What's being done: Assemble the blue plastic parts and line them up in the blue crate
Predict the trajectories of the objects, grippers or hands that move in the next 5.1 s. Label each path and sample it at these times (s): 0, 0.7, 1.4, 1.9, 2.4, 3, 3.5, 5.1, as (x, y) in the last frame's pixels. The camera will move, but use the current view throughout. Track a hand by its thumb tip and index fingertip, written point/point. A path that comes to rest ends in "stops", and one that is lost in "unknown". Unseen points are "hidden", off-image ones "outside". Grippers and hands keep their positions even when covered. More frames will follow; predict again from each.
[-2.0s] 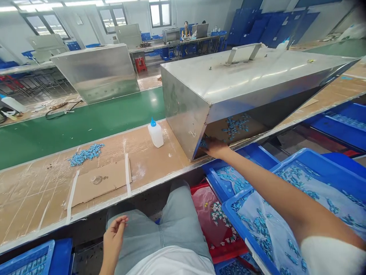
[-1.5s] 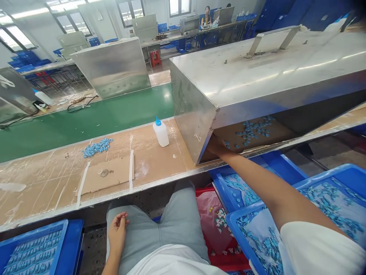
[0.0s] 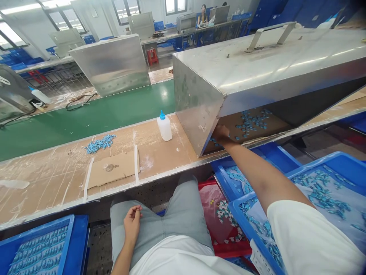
handful of blue oval plastic bases: hidden hidden hidden hidden hidden (202, 205) (134, 216) (76, 178)
left hand: (140, 208)/(140, 207) (137, 209)/(138, 207) (138, 209)/(138, 207) (139, 208)/(139, 207) (138, 209)/(139, 207) (157, 191)/(169, 189) (137, 200)/(148, 194) (74, 170)/(76, 167)
right hand: (209, 132)/(213, 130) (217, 123)/(216, 122) (216, 135)/(219, 136) (221, 121)/(224, 134) (216, 121)/(221, 131) (210, 205)/(205, 208) (136, 216)/(133, 220) unknown

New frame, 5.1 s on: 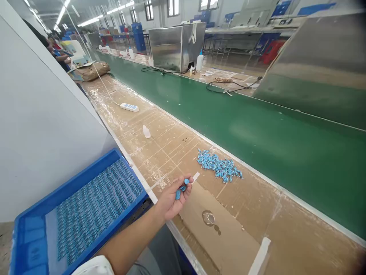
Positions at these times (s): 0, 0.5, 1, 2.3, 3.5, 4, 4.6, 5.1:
handful of blue oval plastic bases: (180, 192) (192, 179) (183, 199) (196, 196) (183, 196) (180, 199) (180, 202) hidden
blue oval plastic base: (186, 181) (200, 171) (196, 194) (213, 197) (191, 186) (189, 188) (190, 190) (192, 196)
small elongated blue plastic part: hidden hidden hidden hidden (242, 172) (252, 209) (233, 217) (218, 218)
left hand: (184, 180)/(189, 178) (199, 170)/(203, 163) (193, 196)/(198, 192) (208, 192)/(216, 191) (191, 188)/(192, 183) (188, 189)/(189, 185) (188, 191)/(190, 185) (191, 197)/(193, 192)

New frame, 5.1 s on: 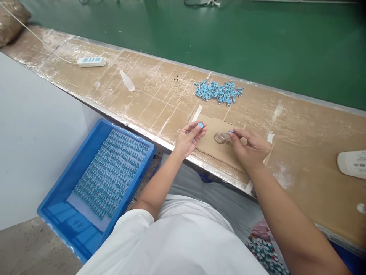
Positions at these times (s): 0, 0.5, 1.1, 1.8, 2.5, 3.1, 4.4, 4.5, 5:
handful of blue oval plastic bases: hidden hidden (197, 147) hidden hidden hidden hidden hidden (205, 157)
blue oval plastic base: (201, 125) (201, 125) (205, 131) (220, 143) (221, 143) (220, 143) (221, 147) (223, 147) (227, 148)
small elongated blue plastic part: (230, 133) (226, 134) (232, 131) (230, 139) (231, 139) (229, 141) (230, 145) (233, 146) (238, 146)
left hand: (200, 126)/(201, 122) (199, 126)/(199, 120) (203, 132)/(204, 128) (219, 143)/(221, 138) (221, 142)/(221, 138) (220, 143)/(221, 138) (220, 147)/(223, 144) (221, 147)/(225, 144) (228, 151)/(229, 143)
right hand: (231, 135)/(233, 131) (229, 135)/(229, 133) (232, 133)/(236, 128) (231, 142)/(239, 135) (230, 144)/(239, 136) (227, 146)/(236, 137) (225, 149)/(235, 141) (225, 150)/(236, 143) (230, 148)/(242, 141)

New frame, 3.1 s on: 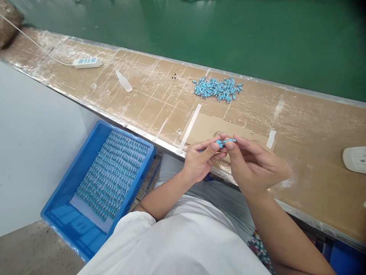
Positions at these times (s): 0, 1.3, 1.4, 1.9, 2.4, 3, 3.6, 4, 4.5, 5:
handful of blue oval plastic bases: hidden hidden hidden (205, 158) (202, 158) (192, 160) (176, 156) (163, 158) (154, 153) (153, 150)
blue oval plastic base: (220, 144) (221, 148) (223, 148) (229, 149) (215, 164) (204, 169) (180, 161) (162, 162) (166, 105) (171, 102)
small elongated blue plastic part: (229, 141) (230, 146) (233, 147) (240, 146) (223, 156) (211, 159) (184, 152) (166, 153) (169, 103) (173, 101)
left hand: (220, 143)/(221, 138) (220, 148)/(223, 144) (221, 148)/(225, 144) (228, 152)/(230, 143) (219, 165)/(215, 155) (209, 170)/(198, 164) (186, 161)/(183, 157) (172, 161)/(171, 157) (152, 137)/(154, 138) (149, 137)/(153, 135)
right hand: (227, 146)/(236, 137) (225, 149)/(235, 142) (226, 150)/(237, 143) (230, 148)/(243, 141) (219, 157)/(225, 151) (207, 160)/(211, 146) (187, 154)/(193, 139) (174, 156)/(179, 142) (169, 102)/(171, 99) (172, 104)/(173, 99)

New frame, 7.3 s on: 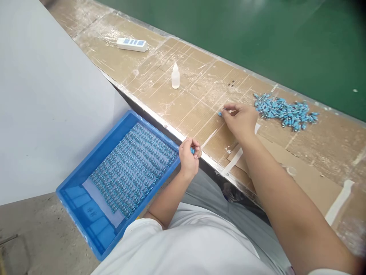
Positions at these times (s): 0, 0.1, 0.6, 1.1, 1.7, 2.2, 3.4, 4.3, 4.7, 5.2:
handful of blue oval plastic bases: (193, 151) (193, 149) (190, 150) (201, 154) (200, 161) (234, 198) (197, 170) (205, 169) (206, 174) hidden
blue oval plastic base: (220, 115) (218, 114) (208, 111) (206, 114) (206, 114) (206, 114) (206, 114) (236, 170) (242, 181) (225, 143)
small elongated blue plastic part: (221, 113) (219, 112) (209, 110) (207, 113) (207, 113) (207, 113) (209, 112) (243, 161) (244, 170) (228, 139)
left hand: (193, 137)/(196, 147) (192, 135)/(196, 145) (191, 137)/(193, 146) (198, 143)/(209, 140) (203, 154)/(203, 152) (245, 180)/(256, 181) (200, 156)/(202, 156) (237, 171)/(226, 162) (239, 178)/(230, 173) (209, 150)/(208, 143)
right hand: (223, 111)/(223, 108) (221, 111)/(221, 107) (206, 115)/(209, 108) (206, 160)/(204, 156) (205, 168)/(204, 164) (256, 202)/(265, 203) (209, 115)/(211, 107) (239, 160)/(248, 152) (240, 168)/(246, 159) (231, 138)/(239, 130)

